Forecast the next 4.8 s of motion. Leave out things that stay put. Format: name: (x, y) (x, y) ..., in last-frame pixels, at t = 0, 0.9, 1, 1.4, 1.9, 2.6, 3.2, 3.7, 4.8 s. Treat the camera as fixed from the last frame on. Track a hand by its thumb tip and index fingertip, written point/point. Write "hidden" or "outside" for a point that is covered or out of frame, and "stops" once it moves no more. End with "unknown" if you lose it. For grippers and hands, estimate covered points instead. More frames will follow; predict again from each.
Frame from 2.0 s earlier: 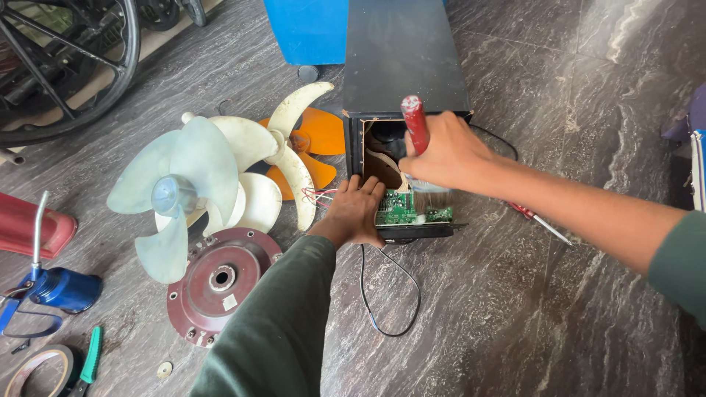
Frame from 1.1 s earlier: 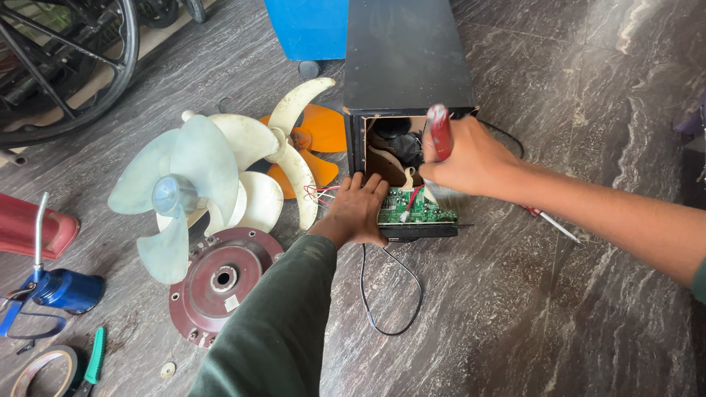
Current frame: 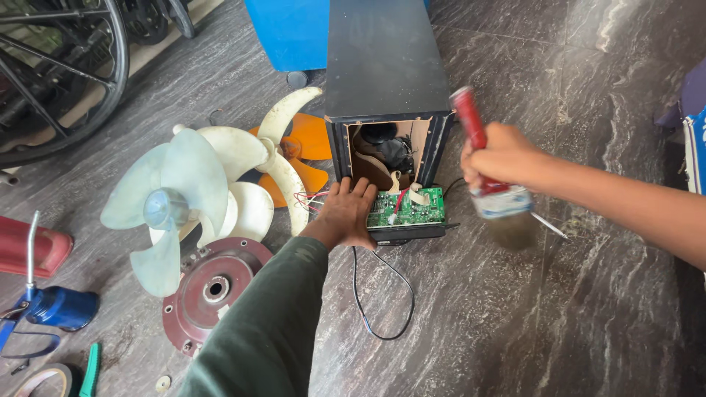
red-handled paintbrush: (489, 174) (424, 165) (418, 167) (408, 186) (391, 166) (380, 165) (396, 176) (391, 152) (413, 211)
left hand: (370, 250)/(370, 192) (376, 249)/(364, 184) (375, 250)/(362, 187) (378, 249)/(363, 181) (378, 250)/(361, 173) (379, 249)/(362, 171) (378, 251)/(366, 174) stops
right hand: (468, 172)/(466, 167) (416, 167)/(411, 175) (416, 174)/(413, 182) (407, 176)/(409, 185) (396, 168)/(399, 174) (389, 171)/(389, 173) (396, 181)/(398, 181) (394, 157)/(399, 158) (433, 216)/(426, 213)

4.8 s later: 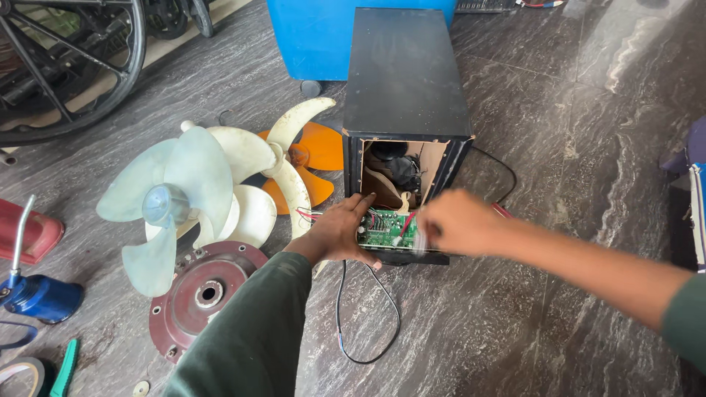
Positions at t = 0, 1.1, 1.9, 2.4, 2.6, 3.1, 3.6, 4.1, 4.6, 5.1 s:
red-handled paintbrush: (424, 234) (472, 268) (472, 268) (472, 268) (472, 268) (472, 268) (472, 268) hidden hidden hidden
green circuit board on black panel: (399, 234) (386, 277) (384, 287) (386, 287) (384, 287) (380, 282) stops
left hand: (375, 270)/(371, 192) (358, 265)/(355, 235) (369, 266)/(367, 254) (368, 269)/(365, 256) (366, 267)/(361, 256) (367, 267)/(364, 250) (355, 263)/(363, 254) (329, 251)/(344, 245) (200, 318)/(210, 316) outside/(98, 381)
right hand: (436, 239)/(429, 235) (414, 232)/(412, 220) (357, 280)/(333, 236) (358, 277)/(336, 231) (361, 276)/(341, 228) (365, 274)/(343, 225) (360, 270)/(353, 225) (327, 257)/(326, 217) (211, 320)/(187, 292) (96, 379)/(55, 378)

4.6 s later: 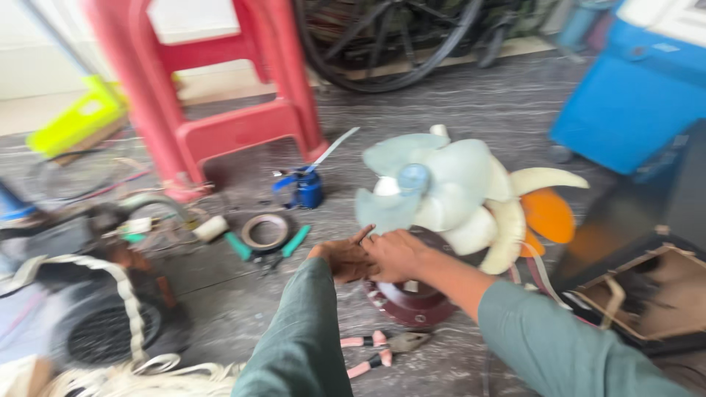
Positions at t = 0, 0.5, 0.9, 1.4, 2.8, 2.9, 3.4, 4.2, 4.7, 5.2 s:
black and orange water pump: (94, 287) (94, 287) (94, 287) (94, 287) (94, 287) (94, 287) (94, 287) (94, 287) (94, 287) (106, 278)
bundle of white cord: (154, 382) (154, 382) (154, 382) (154, 382) (154, 382) (154, 382) (164, 379) (181, 352) (221, 309) (249, 277)
left hand: (361, 269)/(364, 273) (280, 270)/(289, 260) (310, 251)/(319, 236) (394, 235)/(403, 214) (224, 329)/(214, 328) (214, 357)/(204, 353) outside (209, 384)/(208, 382) (143, 267)/(96, 269) (106, 272)/(93, 280)
right hand: (374, 278)/(372, 246) (297, 259)/(282, 240) (330, 238)/(308, 219) (413, 211)/(395, 197) (243, 299)/(235, 297) (228, 309)/(209, 308) (158, 380)/(154, 344) (235, 341)/(190, 323) (258, 299)/(229, 269) (171, 289)/(156, 247)

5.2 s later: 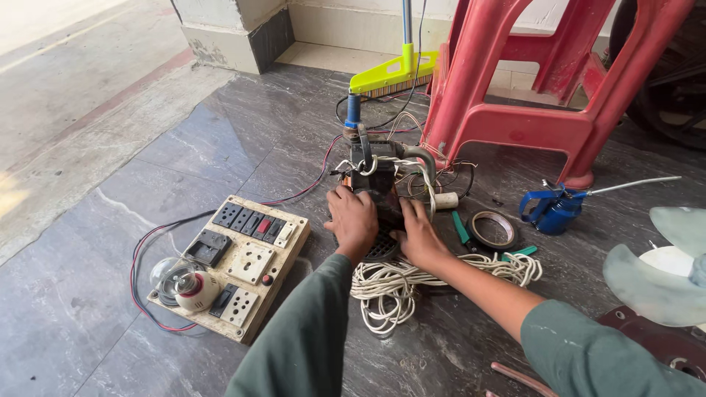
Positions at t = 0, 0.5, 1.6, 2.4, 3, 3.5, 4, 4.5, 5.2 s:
red-handled paintbrush: hidden hidden outside outside outside outside (551, 315) (473, 289) (461, 271)
left hand: (360, 193)/(347, 194) (408, 210)/(383, 215) outside outside outside outside (518, 283)/(513, 305) (466, 295)/(473, 310) (456, 262)/(483, 283)
right hand: (392, 232)/(398, 194) (433, 220)/(437, 179) outside outside outside outside (529, 305)/(529, 307) (458, 286)/(467, 283) (459, 233)/(493, 234)

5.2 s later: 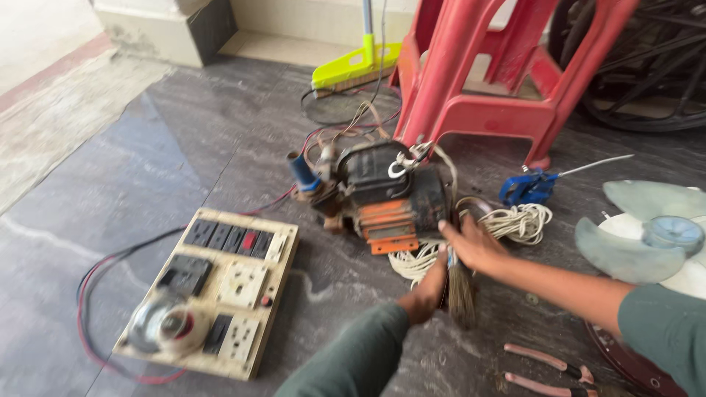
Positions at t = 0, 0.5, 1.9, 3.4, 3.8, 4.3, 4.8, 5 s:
red-handled paintbrush: (455, 259) (448, 269) hidden (433, 290) stops
blue oil can: (532, 189) (532, 189) (520, 183) (489, 239) (480, 268) (457, 268) (465, 273) (467, 279)
left hand: (440, 250)/(464, 267) (447, 248)/(435, 236) (460, 251)/(456, 222) (405, 230)/(406, 186) (408, 225)/(411, 178) (389, 220)/(398, 176) (399, 245)/(393, 187) (400, 231)/(403, 187)
right hand: (440, 222)/(468, 219) (434, 236)/(438, 225) (480, 175)/(479, 183) (489, 202)/(500, 239) (482, 226)/(490, 262) (454, 234)/(449, 268) (456, 245)/(455, 277) (463, 252)/(460, 283)

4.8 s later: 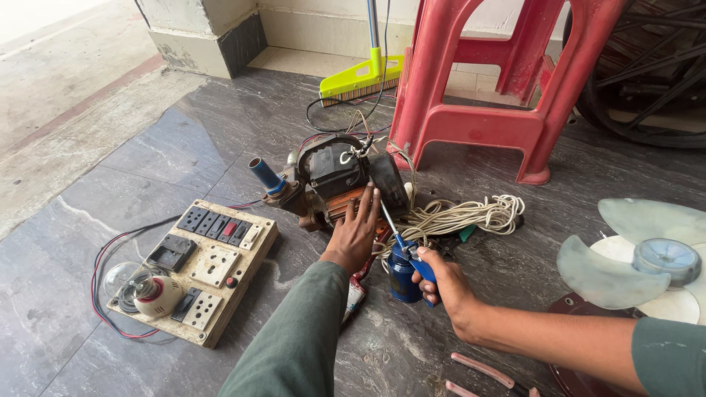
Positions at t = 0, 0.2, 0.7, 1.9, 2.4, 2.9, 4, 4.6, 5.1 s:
left hand: (381, 248)/(376, 192) (382, 236)/(386, 193) (379, 238)/(380, 192) (379, 238)/(381, 191) (375, 240)/(380, 192) (355, 236)/(381, 193) (380, 242)/(382, 193) (384, 245)/(385, 193) (378, 244)/(385, 192)

